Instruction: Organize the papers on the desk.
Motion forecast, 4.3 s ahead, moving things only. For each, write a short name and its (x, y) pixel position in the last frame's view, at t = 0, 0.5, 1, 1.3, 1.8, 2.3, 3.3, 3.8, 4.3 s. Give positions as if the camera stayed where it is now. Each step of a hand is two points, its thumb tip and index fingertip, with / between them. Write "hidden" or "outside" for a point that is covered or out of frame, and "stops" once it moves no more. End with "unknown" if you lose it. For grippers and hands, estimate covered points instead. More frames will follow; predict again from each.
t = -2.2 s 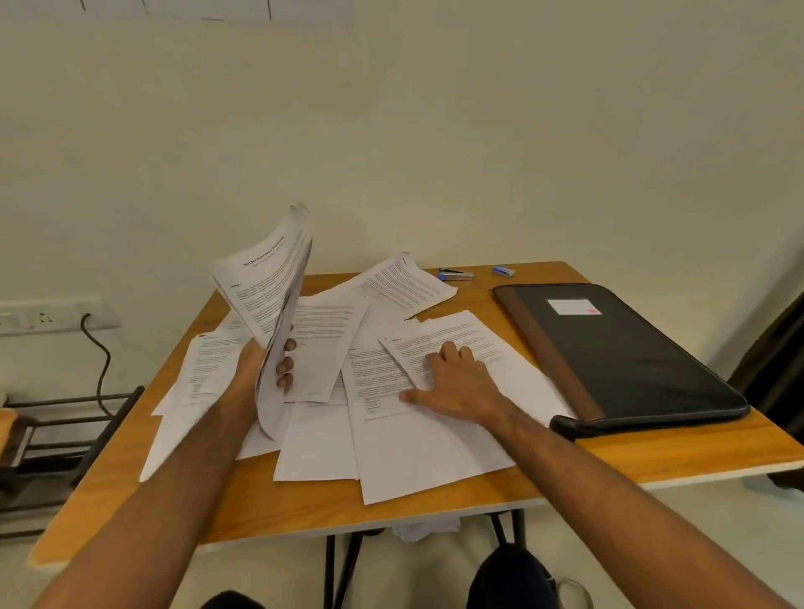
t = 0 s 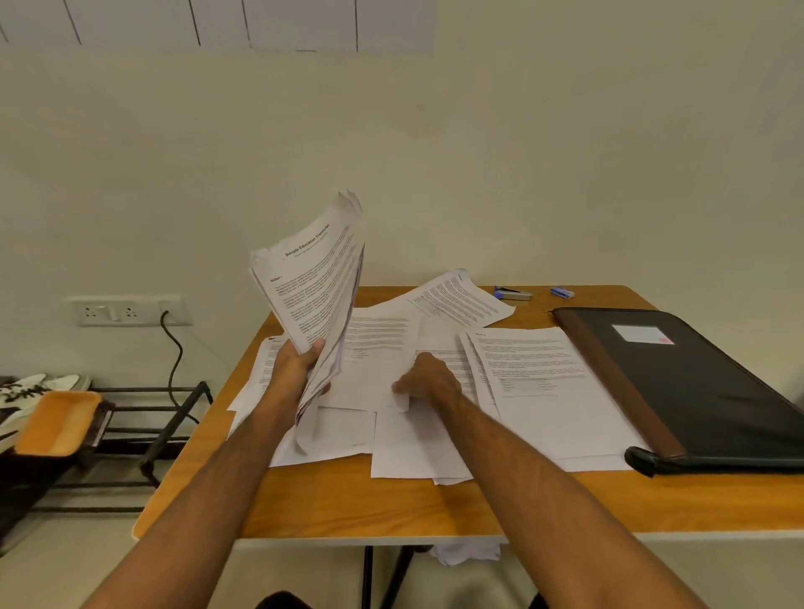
stack of printed papers: (314, 301) (320, 310) (312, 319) (314, 320) (377, 337) (520, 329) (526, 304) (530, 285) (481, 302)
printed sheet: (374, 358) (482, 287) (464, 313) stops
printed sheet: hidden hidden hidden hidden (299, 325) (299, 325) (361, 267) (457, 322) (412, 328)
printed sheet: (408, 446) (408, 446) (414, 406) (407, 400) hidden hidden hidden hidden hidden
printed sheet: hidden hidden hidden hidden (432, 416) (432, 416) (432, 416) (432, 416) (423, 391)
left hand: (322, 338)/(326, 333) (315, 342)/(310, 326) (310, 347)/(307, 335) (310, 349)/(308, 336) (333, 340)/(331, 320) (400, 384)/(375, 358) (326, 285)/(314, 269) (431, 305)/(430, 309) (384, 371)/(358, 335)
right hand: (392, 388)/(408, 373) (487, 330)/(487, 303) (368, 396)/(411, 372) (376, 397)/(398, 373) (432, 288)/(401, 315) (549, 350)/(551, 336) (552, 327)/(547, 316) (551, 309)/(550, 300) (509, 320)/(509, 309)

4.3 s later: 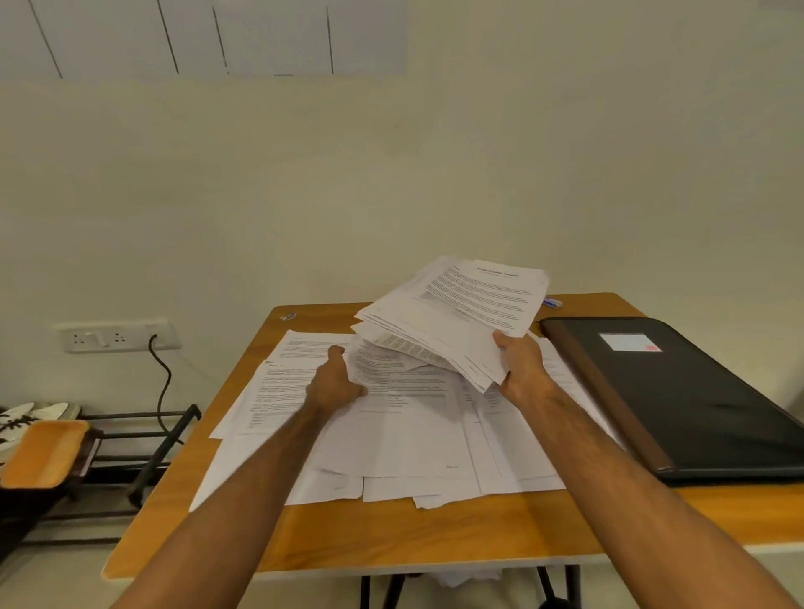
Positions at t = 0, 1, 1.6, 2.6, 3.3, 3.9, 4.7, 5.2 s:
stack of printed papers: (462, 316) (482, 327) (488, 331) (363, 391) (385, 281) (461, 326) (405, 376) (393, 362)
printed sheet: (396, 414) (312, 407) (411, 416) hidden hidden hidden hidden hidden
printed sheet: hidden hidden hidden hidden (302, 445) (302, 445) (284, 422) (270, 390)
left hand: (368, 390)/(341, 354) (370, 379)/(355, 383) (355, 348)/(355, 356) (291, 373)/(294, 360) (331, 291)/(323, 267) (402, 348)/(409, 328) (278, 393)/(254, 377) (237, 376)/(236, 373)
right hand: (491, 334)/(491, 323) (517, 348)/(517, 332) (519, 351)/(516, 335) (400, 378)/(398, 364) (430, 307)/(434, 279) (484, 338)/(485, 316) (427, 371)/(427, 354) (415, 359)/(417, 345)

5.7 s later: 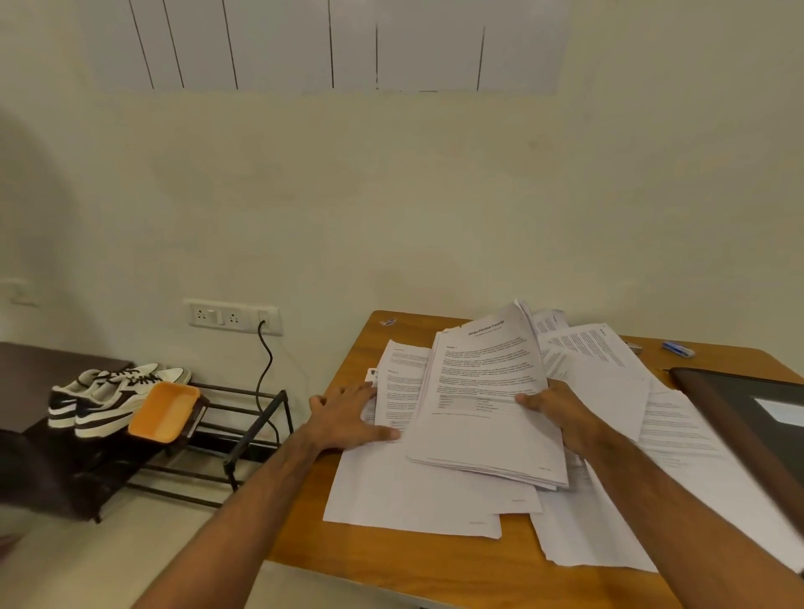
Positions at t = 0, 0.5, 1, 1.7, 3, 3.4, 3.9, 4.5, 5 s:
stack of printed papers: (487, 399) (494, 407) (507, 386) (513, 379) (741, 411) (691, 370) outside (787, 404) (704, 389)
printed sheet: (609, 392) (609, 392) (609, 392) (609, 392) (609, 392) (609, 392) (609, 392) (592, 376) (619, 453)
printed sheet: (389, 509) (389, 509) (443, 456) (444, 447) outside hidden hidden hidden hidden
left hand: (400, 430)/(382, 383) (386, 406)/(377, 380) (395, 422)/(385, 382) (391, 412)/(380, 379) (639, 316)/(636, 343) (584, 330)/(585, 332) (618, 444)/(573, 398) (596, 407)/(590, 411) (542, 372)/(556, 405)
right hand: (515, 402)/(515, 389) (518, 407)/(520, 394) (532, 393)/(534, 376) (537, 391)/(540, 374) (751, 396)/(716, 383) (754, 390)/(746, 375) outside outside (746, 423)/(742, 402)

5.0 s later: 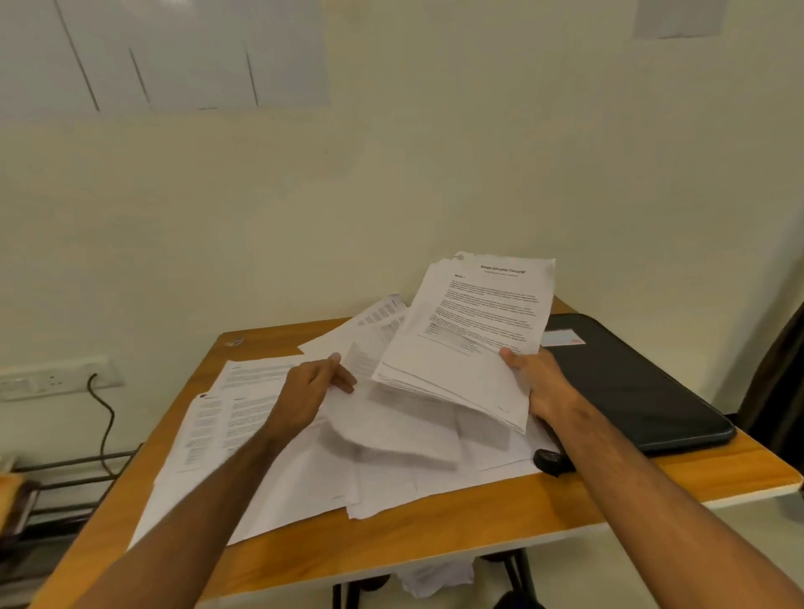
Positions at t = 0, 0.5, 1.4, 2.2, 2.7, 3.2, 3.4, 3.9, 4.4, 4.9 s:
stack of printed papers: (471, 337) (466, 367) (494, 360) (502, 356) (444, 355) (386, 386) (387, 392) (390, 397) (422, 359) (464, 359)
printed sheet: (401, 329) (401, 329) (401, 329) (389, 320) (313, 384) (285, 411) (290, 408) (288, 399) (315, 403) (284, 403)
printed sheet: (392, 408) (348, 455) (281, 440) (229, 459) stops
left hand: (335, 357)/(354, 382) (322, 417)/(315, 392) (325, 376)/(320, 359) (341, 312)/(350, 309) (362, 409)/(357, 397) (265, 410)/(267, 392) (264, 385)/(250, 369) (262, 385)/(261, 372) (269, 377)/(266, 351) (363, 364)/(354, 349)
right hand: (498, 355)/(497, 340) (495, 371)/(497, 352) (528, 359)/(526, 345) (533, 365)/(529, 353) (473, 361)/(472, 350) (409, 388)/(412, 376) (410, 390)/(413, 375) (412, 391)/(416, 376) (448, 364)/(450, 350) (494, 354)/(491, 340)

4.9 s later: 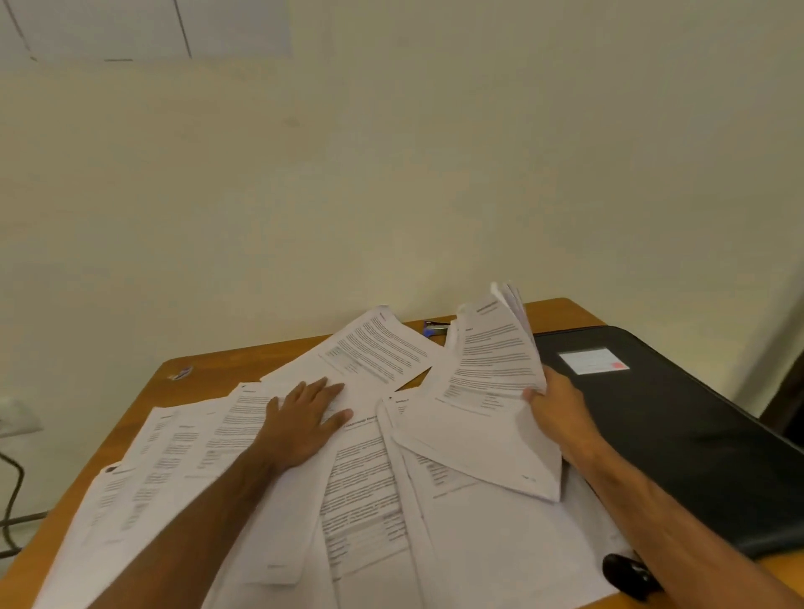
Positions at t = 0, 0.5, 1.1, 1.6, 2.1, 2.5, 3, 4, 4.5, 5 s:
stack of printed papers: (484, 396) (487, 395) (598, 363) (607, 370) (584, 366) (555, 375) (533, 380) (422, 460) (403, 453) (394, 458)
printed sheet: (496, 515) (496, 515) (496, 515) (516, 494) (525, 498) (513, 512) (504, 536) hidden hidden hidden
left hand: (351, 407)/(339, 381) (331, 409)/(330, 382) (413, 423)/(382, 419) (429, 440)/(429, 421) (439, 467)/(446, 434) (455, 434)/(419, 398) (420, 441)/(377, 399) (313, 409)/(310, 430) (325, 428)/(238, 340) (286, 390)/(285, 395)
right hand: (526, 391)/(518, 370) (528, 392)/(521, 369) (612, 394)/(613, 379) (623, 402)/(619, 382) (601, 396)/(598, 373) (574, 401)/(570, 375) (554, 405)/(551, 381) (476, 433)/(476, 387) (448, 432)/(453, 388) (448, 431)/(451, 388)

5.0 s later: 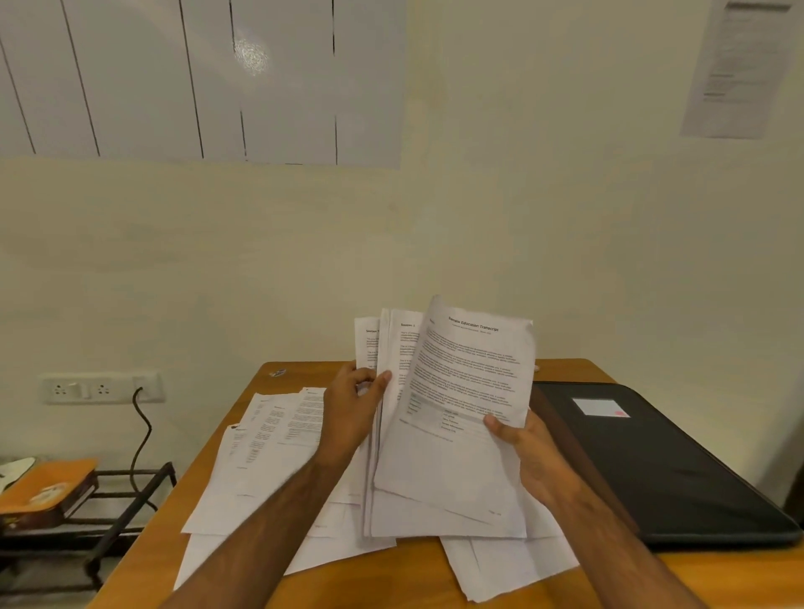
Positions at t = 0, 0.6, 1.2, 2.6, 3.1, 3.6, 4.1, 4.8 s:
stack of printed papers: (450, 421) (451, 416) (454, 438) (495, 487) (496, 474) stops
printed sheet: (305, 433) (305, 433) (305, 433) (305, 433) (313, 448) (311, 409) (327, 409) (360, 393)
printed sheet: (287, 465) (287, 465) (287, 465) (287, 465) (287, 465) (287, 465) (243, 517) (248, 423)
left hand: (388, 373)/(387, 376) (395, 358)/(396, 378) (418, 392)/(387, 357) (307, 454)/(299, 438) (284, 452)/(271, 425) (248, 420)/(225, 379) (252, 455)/(226, 432) (223, 409)/(223, 409)
right hand: (482, 421)/(486, 396) (476, 420)/(482, 397) (483, 435)/(479, 401) (477, 447)/(480, 414) (348, 467)/(355, 446) (349, 394)/(349, 378) (362, 391)/(365, 375) (388, 393)/(388, 385)

